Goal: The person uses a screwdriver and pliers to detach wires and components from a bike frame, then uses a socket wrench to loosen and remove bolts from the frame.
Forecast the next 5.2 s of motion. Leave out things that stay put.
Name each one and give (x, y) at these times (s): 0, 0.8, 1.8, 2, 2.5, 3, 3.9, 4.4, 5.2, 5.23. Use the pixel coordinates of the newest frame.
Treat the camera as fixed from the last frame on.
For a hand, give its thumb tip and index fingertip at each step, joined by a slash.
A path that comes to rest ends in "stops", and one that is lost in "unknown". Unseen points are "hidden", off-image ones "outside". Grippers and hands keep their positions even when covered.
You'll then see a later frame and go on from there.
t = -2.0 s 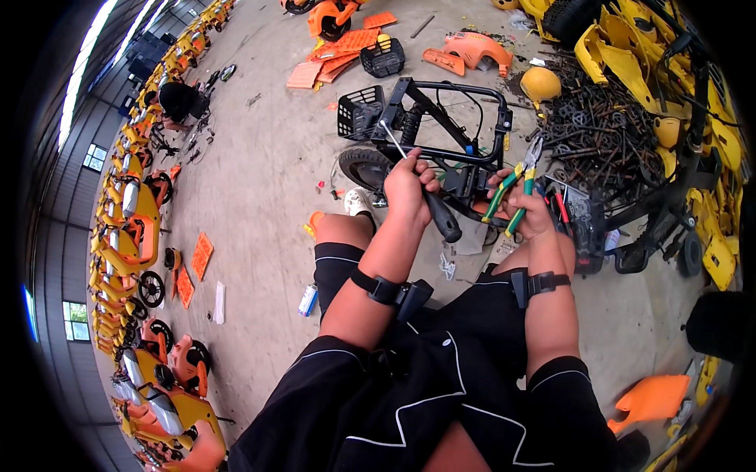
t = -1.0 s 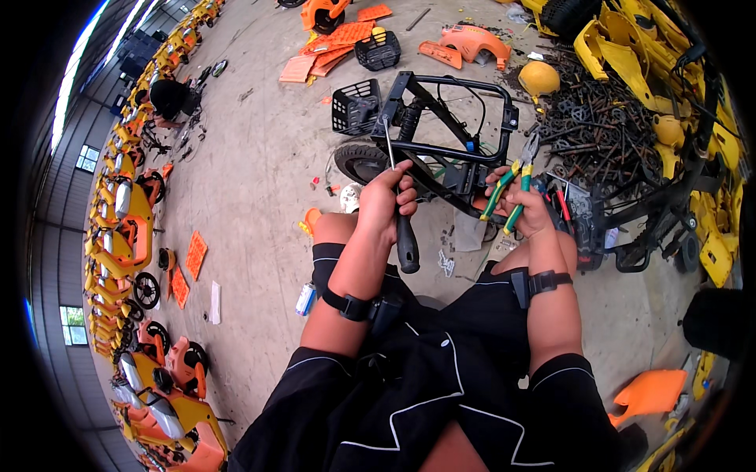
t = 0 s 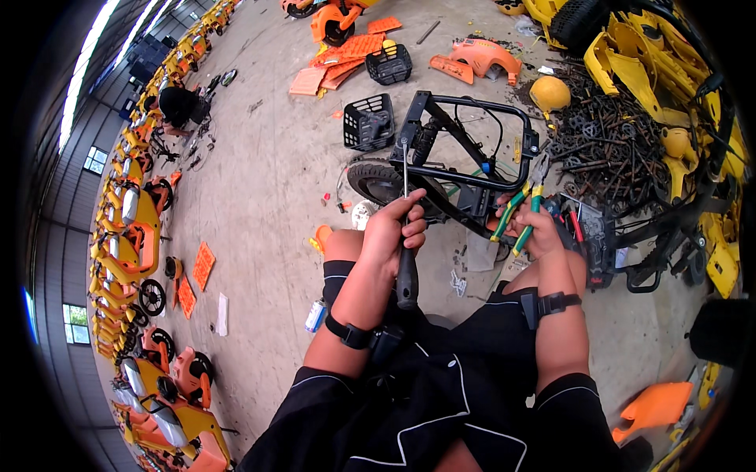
black-handled screwdriver: (406, 224) (412, 214) (413, 208) (412, 204) (414, 204) (411, 209) (420, 206) (413, 212) (418, 228) (418, 227)
green and yellow pliers: (527, 201) (530, 206) (444, 385) (418, 310) (472, 339) (481, 284) (447, 297) (445, 335) (518, 212) (516, 205)
left hand: (410, 195)/(423, 191) (415, 187)/(422, 181) (417, 178)/(423, 172) (415, 179)/(420, 172) (417, 178)/(423, 172) (415, 179)/(421, 172) (421, 180)/(427, 172) (417, 182)/(422, 178) (413, 198)/(431, 194) (414, 199)/(432, 195)
right hand: (521, 219)/(504, 199) (527, 222)/(514, 197) (431, 380)/(425, 358) (430, 330)/(430, 301) (454, 352)/(450, 325) (462, 317)/(461, 287) (442, 312)/(439, 286) (440, 340)/(439, 313) (510, 247)/(493, 223) (507, 237)/(493, 215)

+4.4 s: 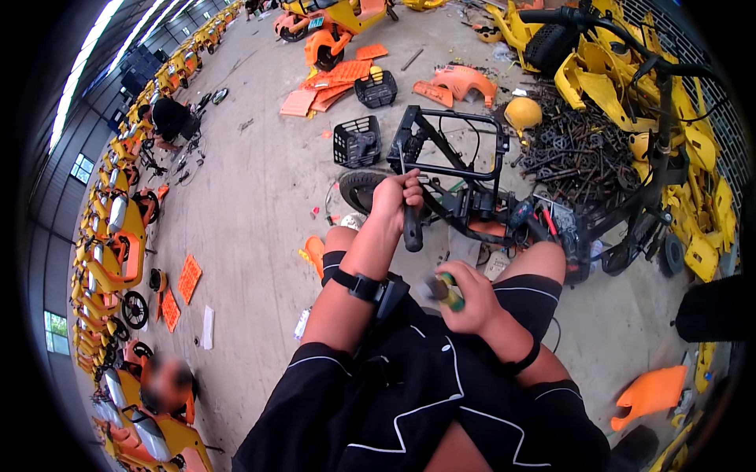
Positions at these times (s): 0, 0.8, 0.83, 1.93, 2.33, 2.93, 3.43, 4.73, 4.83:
black-handled screwdriver: (408, 198) (412, 211) (413, 210) (412, 204) (411, 205) (366, 205) stops
green and yellow pliers: (444, 291) (496, 188) (494, 183) (457, 159) (483, 175) (494, 191) (465, 175) (454, 137) (452, 138)
left hand: (411, 173)/(415, 169) (408, 185)/(423, 183) (409, 186)/(424, 184) (410, 186)/(424, 186) (409, 186)/(424, 185) (375, 187)/(388, 190) stops
right hand: (440, 298)/(438, 270) (492, 214)/(477, 199) (489, 207)/(475, 194) (472, 180)/(459, 143) (494, 186)/(477, 158) (495, 209)/(484, 177) (459, 188)/(454, 169) (450, 142)/(446, 134) (449, 143)/(445, 134)

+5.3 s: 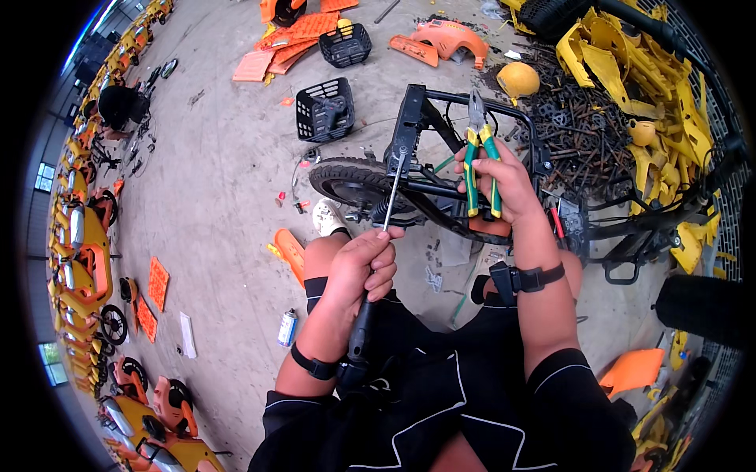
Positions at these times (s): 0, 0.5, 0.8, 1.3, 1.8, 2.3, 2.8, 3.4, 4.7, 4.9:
black-handled screwdriver: (378, 257) (368, 249) (374, 244) (375, 241) (373, 244) (375, 244) (380, 251) (388, 232) (388, 221) (384, 221)
green and yellow pliers: (480, 149) (483, 147) (559, 179) (514, 270) (560, 275) (429, 308) (374, 367) (390, 380) (383, 391) (374, 407)
left hand: (383, 231)/(402, 235) (375, 229)/(390, 231) (378, 223)/(391, 223) (378, 218)/(391, 217) (376, 218)/(396, 208) (378, 212)/(394, 204) (382, 212)/(399, 202) (391, 199)/(400, 190) (393, 191)/(403, 186) (390, 193)/(401, 185)
right hand: (476, 160)/(466, 139) (479, 162)/(471, 139) (553, 192)/(559, 157) (514, 275)/(501, 253) (538, 296)/(545, 253) (444, 324)/(450, 295) (409, 356)/(389, 348) (428, 372)/(417, 368) (436, 386)/(426, 389) (435, 393)/(417, 409)

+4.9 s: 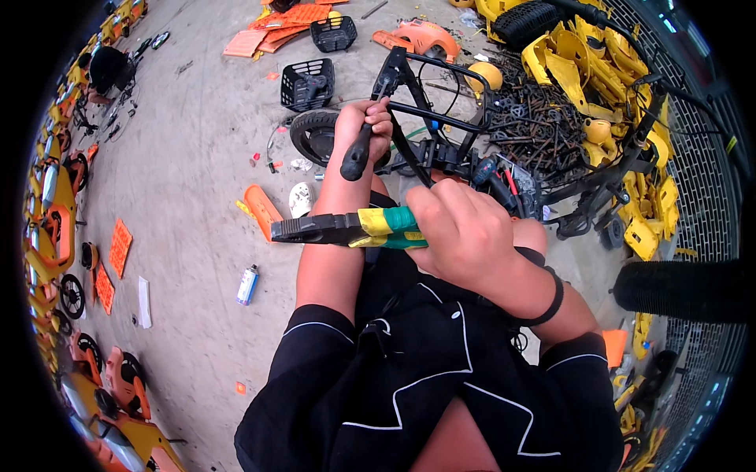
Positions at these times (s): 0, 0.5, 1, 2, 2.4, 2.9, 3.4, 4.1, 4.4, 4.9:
black-handled screwdriver: (369, 125) (367, 128) (363, 131) (351, 139) (349, 148) (349, 146) (356, 148) (359, 137) (354, 130) (354, 138)
green and yellow pliers: (364, 228) (353, 351) (334, 262) (414, 198) (485, 181) (479, 185) (475, 176) (483, 116) (398, 64) (341, 82)
left hand: (378, 101)/(386, 98) (377, 103)/(386, 97) (376, 102)/(384, 99) (366, 107)/(382, 103) (363, 113)/(380, 111) (360, 115)/(380, 109) (363, 122)/(380, 116) (364, 130)/(360, 126) (362, 130)/(358, 123) (362, 132)/(355, 129)
right hand: (420, 226)/(413, 194) (401, 247)/(394, 237) (397, 242)/(382, 212) (435, 224)/(446, 179) (477, 214)/(493, 182) (473, 218)/(489, 187) (465, 211)/(471, 181) (469, 143)/(451, 118) (397, 83)/(406, 58) (368, 89)/(359, 64)

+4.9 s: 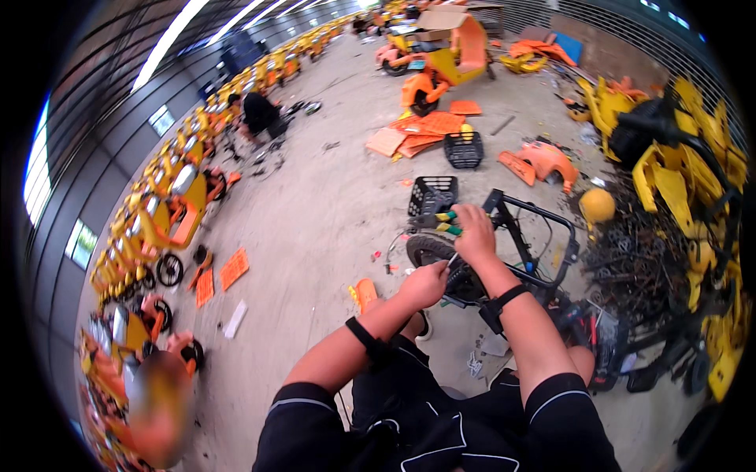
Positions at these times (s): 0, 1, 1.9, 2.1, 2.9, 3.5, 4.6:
black-handled screwdriver: (441, 274) (425, 288) stops
green and yellow pliers: (438, 222) (533, 197) (503, 235) stops
left hand: (447, 271)/(445, 265) (421, 305)/(421, 286) stops
right hand: (462, 230)/(454, 208) (532, 222)/(535, 207) (521, 256)/(521, 223) (522, 255)/(522, 230) stops

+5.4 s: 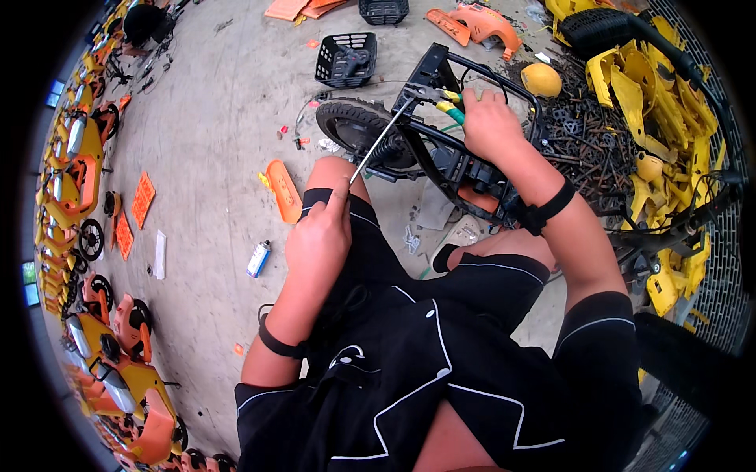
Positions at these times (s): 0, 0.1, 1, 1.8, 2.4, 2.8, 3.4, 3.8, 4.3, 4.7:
black-handled screwdriver: (348, 185) (348, 184) (347, 185) (342, 176) (333, 171) (325, 178) (331, 178) (339, 184) (348, 181) (347, 185)
green and yellow pliers: (444, 103) (445, 100) (489, 87) (615, 204) (567, 239) (571, 245) (571, 245) (571, 245) hidden hidden
metal T-handle socket wrench: hidden hidden hidden hidden hidden (515, 253) (579, 230) (606, 261) (515, 33) (443, 8)
left hand: (344, 206)/(343, 181) (344, 206)/(342, 181) (343, 206)/(339, 185) (335, 204)/(334, 177) (333, 198)/(322, 172) (327, 202)/(318, 177) (330, 202)/(327, 176) (335, 202)/(336, 179) (342, 202)/(342, 177) (343, 205)/(341, 181)
right hand: (478, 122)/(470, 97) (478, 116)/(471, 96) (491, 123)/(478, 87) (599, 211)/(594, 201) (552, 245)/(569, 246) (512, 256)/(516, 257) (565, 255)/(558, 258) (599, 256)/(595, 250) (524, 29)/(495, 53) outside/(427, 26)

